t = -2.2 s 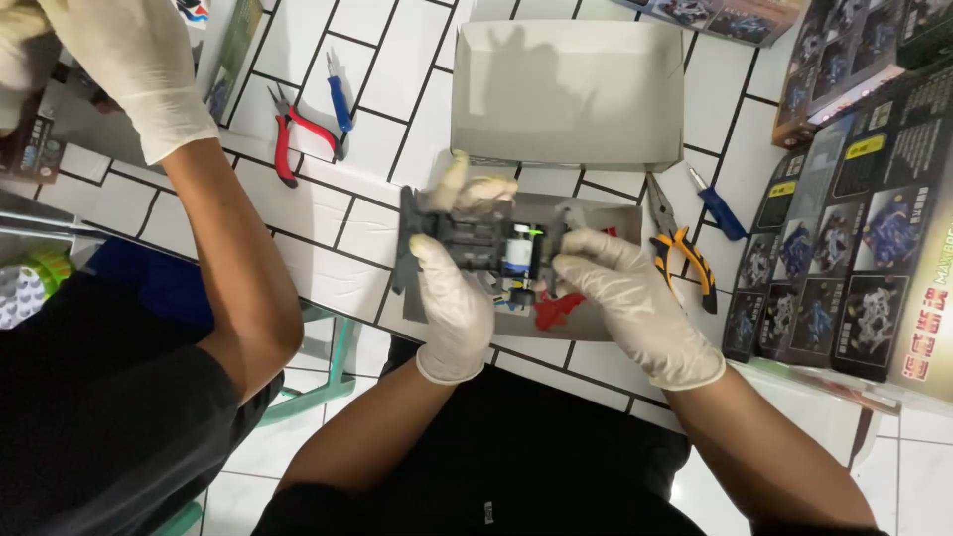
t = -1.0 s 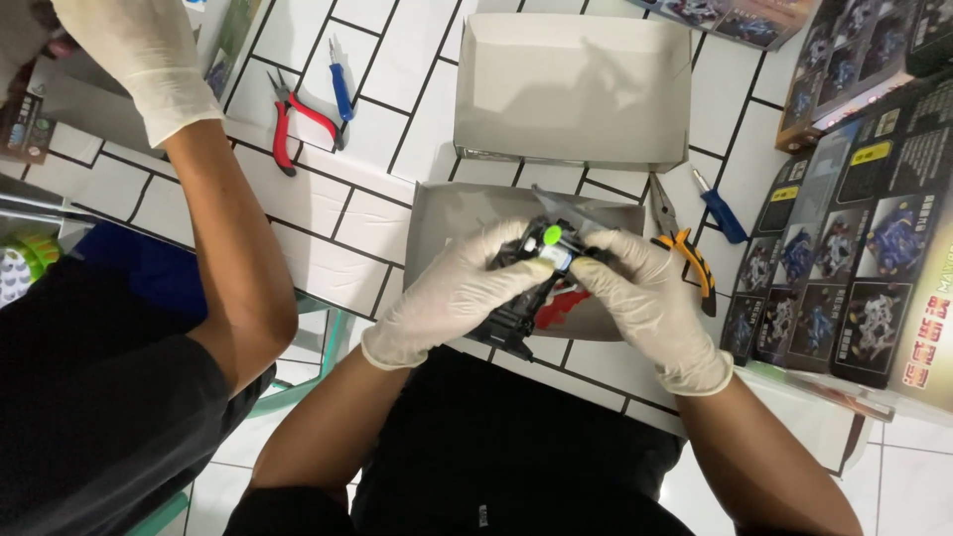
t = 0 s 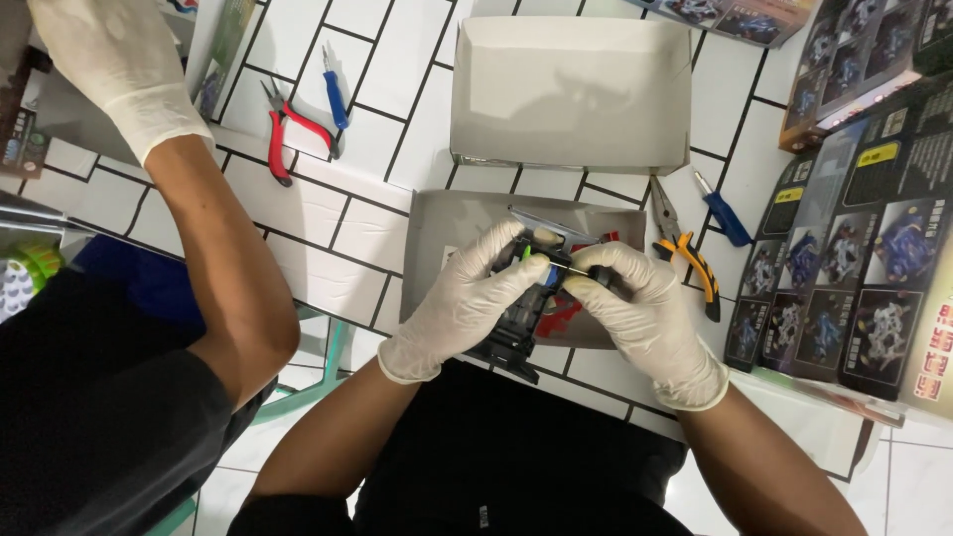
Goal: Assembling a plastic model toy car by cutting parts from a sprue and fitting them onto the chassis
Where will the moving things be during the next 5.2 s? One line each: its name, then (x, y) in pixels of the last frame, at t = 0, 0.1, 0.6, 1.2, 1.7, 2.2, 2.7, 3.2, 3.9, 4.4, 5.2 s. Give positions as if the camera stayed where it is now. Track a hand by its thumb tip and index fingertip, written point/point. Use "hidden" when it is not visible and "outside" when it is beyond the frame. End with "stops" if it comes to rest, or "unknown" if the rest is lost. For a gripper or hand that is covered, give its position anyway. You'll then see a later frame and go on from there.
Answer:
dark gray toy car chassis: (526, 301) (524, 300) (523, 299) (529, 295) (495, 267) (537, 284) (543, 296) (547, 293) (492, 255) (490, 271) (490, 271)
small silver and blue motor: (546, 275) (545, 275) (540, 276) (547, 273) (508, 248) (549, 271) (551, 275) (572, 265) (509, 250) stops
small green gear: (527, 253) (526, 251) hidden hidden hidden hidden hidden (508, 260) hidden hidden hidden
thin metal axle: (566, 266) (566, 266) (562, 270) (562, 264) (616, 226) hidden hidden hidden hidden (551, 282) (572, 283)
small black wheel hub: (600, 275) (602, 275) (597, 280) (607, 279) (638, 247) (631, 268) (633, 274) (627, 268) (619, 260) (580, 284) (588, 271)
black rubber tire: (603, 275) (605, 277) (600, 280) (610, 280) (639, 249) (632, 269) (634, 274) (629, 268) (620, 260) (583, 284) (588, 269)
left hand: (568, 259)/(562, 225) (555, 256)/(555, 219) (534, 258)/(548, 240) (542, 249)/(559, 240) (513, 233)/(518, 216) (552, 250)/(537, 250) (538, 248)/(530, 247) (531, 270)/(513, 221) (485, 268)/(480, 205) (537, 276)/(535, 278) (579, 298)/(578, 293)
right hand: (556, 285)/(564, 269) (555, 284)/(566, 265) (547, 292)/(561, 271) (569, 276)/(572, 272) (617, 238)/(597, 223) (584, 254)/(578, 259) (588, 251)/(587, 271) (617, 241)/(611, 265) (603, 260)/(612, 242) (534, 298)/(543, 262) (572, 292)/(575, 275)

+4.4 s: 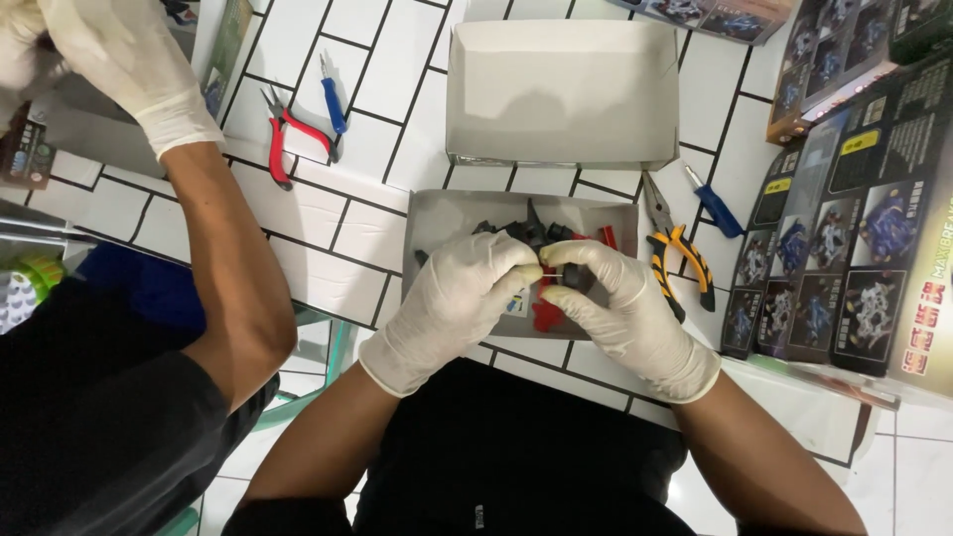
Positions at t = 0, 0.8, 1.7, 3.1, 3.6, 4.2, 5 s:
thin metal axle: (548, 275) (569, 275) hidden hidden hidden hidden hidden
small black wheel hub: (576, 277) (584, 263) (549, 328) (568, 284) stops
black rubber tire: (579, 277) (584, 262) (551, 328) (570, 284) stops
left hand: (535, 269)/(533, 271) (576, 290)/(575, 286) (565, 342)/(566, 300) (574, 281)/(592, 266) (565, 273)/(590, 256) (565, 278)/(586, 260) (564, 281)/(590, 261)
right hand: (532, 292)/(540, 256) (569, 284)/(572, 268) (566, 336)/(534, 307) (551, 300)/(571, 269) (559, 291)/(564, 256) (562, 286)/(561, 269) (572, 281)/(576, 273)

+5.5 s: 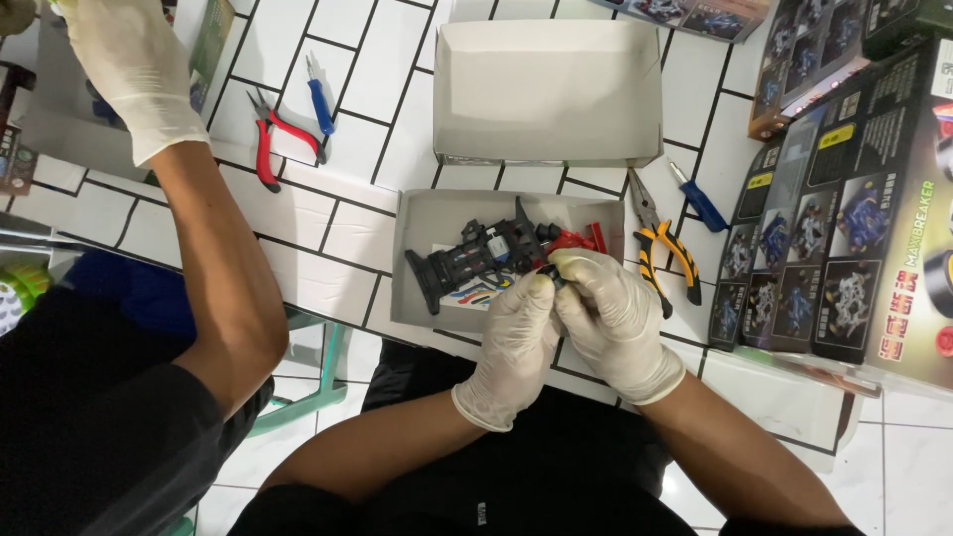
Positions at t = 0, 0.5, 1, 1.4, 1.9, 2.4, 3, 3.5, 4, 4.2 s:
dark gray toy car chassis: (474, 259) (474, 259) (497, 246) (490, 244) (489, 247) (495, 231) (502, 240) (503, 236) (513, 242) (515, 243)
small silver and blue motor: (497, 249) (498, 248) (498, 247) (498, 247) (497, 251) (500, 227) (510, 233) (513, 233) hidden hidden
small black wheel hub: (551, 274) (538, 254) hidden hidden hidden hidden hidden hidden hidden hidden
black rubber tire: (557, 278) (594, 254) hidden hidden hidden hidden hidden hidden hidden hidden
left hand: (554, 282)/(576, 278) (553, 266)/(544, 243) (478, 250)/(482, 215) (485, 285)/(468, 207) (484, 284)/(467, 217) (486, 255)/(456, 203) (468, 270)/(478, 203) (471, 262)/(474, 199) (485, 262)/(471, 217) (487, 265)/(489, 223)
right hand: (560, 276)/(560, 268) (605, 248)/(597, 234) (604, 255)/(571, 239) (551, 267)/(546, 255) (516, 283)/(522, 250) (499, 253)/(517, 226) (507, 246)/(525, 235) (502, 242)/(527, 215) (517, 233)/(527, 234) (527, 233)/(534, 237)

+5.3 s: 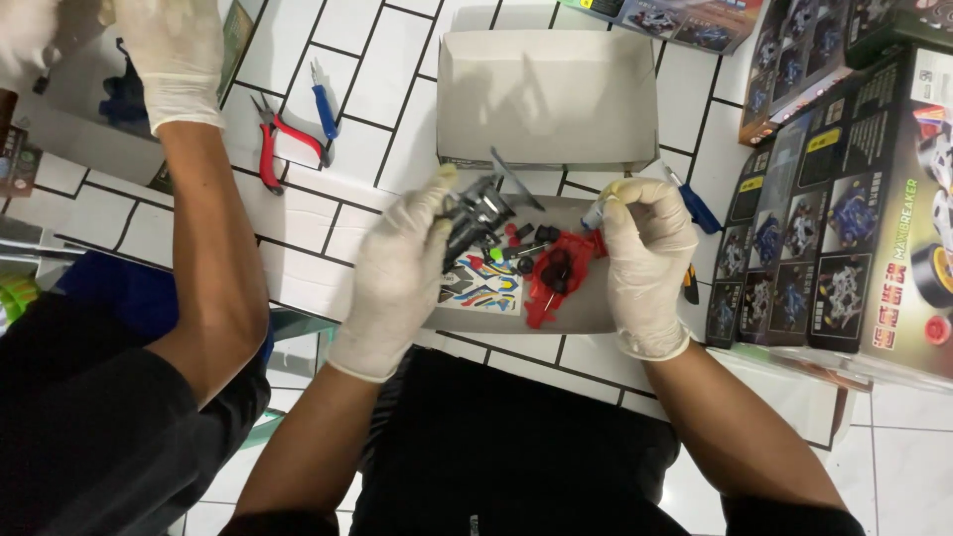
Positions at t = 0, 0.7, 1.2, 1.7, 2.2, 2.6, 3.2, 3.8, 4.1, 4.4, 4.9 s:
dark gray toy car chassis: (472, 217) (485, 218) (487, 228) (491, 230) (442, 223) (456, 222) (483, 227) (481, 211) (499, 228) (509, 210) (495, 225)
small silver and blue motor: (594, 214) (583, 224) (584, 225) (584, 228) (582, 230) (580, 232) (580, 233) (578, 237) (579, 237) (578, 234) (558, 228)
left hand: (450, 227)/(456, 175) (466, 200)/(470, 170) (469, 226)/(473, 210) (459, 238)/(474, 211) (396, 229)/(413, 199) (413, 227)/(430, 197) (433, 231)/(454, 209) (456, 212)/(453, 206) (456, 224)/(460, 220) (474, 203)/(457, 202) (444, 243)/(454, 220)
right hand: (603, 198)/(616, 198) (593, 208)/(603, 208) (592, 208)/(603, 210) (591, 209)/(602, 211) (587, 212)/(597, 211) (586, 213)/(596, 212) (585, 215)/(595, 214) (585, 217)/(593, 215) (586, 216)/(594, 216) (587, 217)/(597, 215) (565, 216)/(571, 209)

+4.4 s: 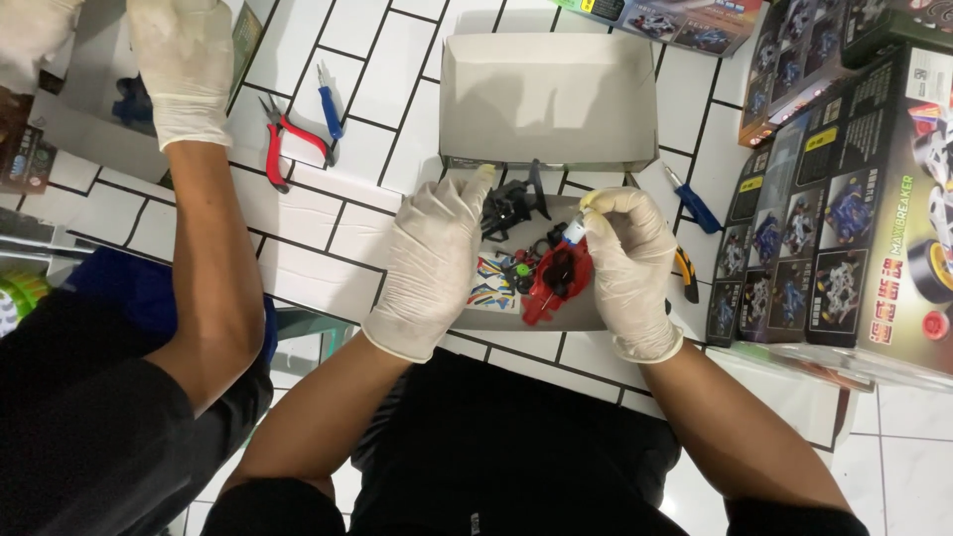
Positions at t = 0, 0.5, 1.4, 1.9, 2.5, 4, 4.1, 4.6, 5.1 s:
dark gray toy car chassis: (506, 207) (494, 223) (466, 233) stops
small silver and blue motor: (575, 231) (555, 225) (526, 236) (505, 238) (494, 212) (513, 218) (513, 218) (523, 226) (521, 234)
yellow-handled pliers: (683, 265) (683, 265) (683, 265) (652, 235) (670, 259) (567, 319) (567, 320) (559, 332) (548, 331)
left hand: (472, 200)/(456, 199) (443, 240)/(453, 218) (528, 248)/(526, 227) (509, 248)/(510, 217) (495, 210)/(499, 196) (507, 220)/(537, 208) (511, 223)/(539, 208) (512, 221)/(554, 215) (510, 235)/(553, 238)
right hand: (583, 213)/(594, 211) (562, 212)/(568, 206) (659, 256)/(668, 224) (630, 278)/(665, 254) (694, 295)/(657, 300) (626, 354)/(568, 332) (614, 354)/(585, 332) (591, 351)/(539, 378) (577, 338)/(521, 366)

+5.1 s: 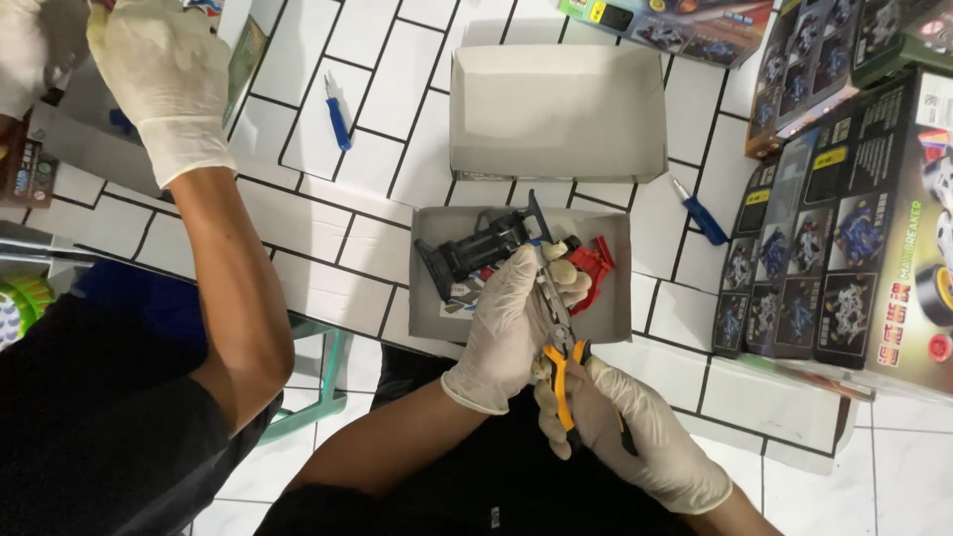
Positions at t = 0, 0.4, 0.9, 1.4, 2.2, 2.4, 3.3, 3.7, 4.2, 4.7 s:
dark gray toy car chassis: (479, 249) (479, 249) (479, 249) (479, 249) (479, 249) (479, 249) (488, 236) (490, 245) (491, 259) (513, 230)
small silver and blue motor: (535, 253) (533, 258) (536, 259) (532, 260) (539, 287) (539, 294) hidden hidden hidden hidden
yellow-handled pliers: (564, 351) (563, 360) (570, 365) (570, 369) (630, 348) (618, 347) (663, 282) (653, 265) stops
left hand: (523, 254)/(565, 256) (526, 262)/(566, 254) (531, 259)/(578, 261) (533, 263)/(581, 278) (552, 302)/(546, 273) (551, 308)/(537, 286) (472, 258)/(466, 202) (469, 259)/(471, 216) (481, 253)/(492, 228) (515, 224)/(506, 139)
right hand: (593, 359)/(536, 384) (594, 366)/(540, 392) (604, 374)/(541, 396) (607, 380)/(540, 399) (650, 376)/(594, 364) (647, 373)/(605, 388) (644, 306)/(677, 272) (634, 294)/(679, 253) (672, 288)/(692, 238) (571, 239)/(568, 230)

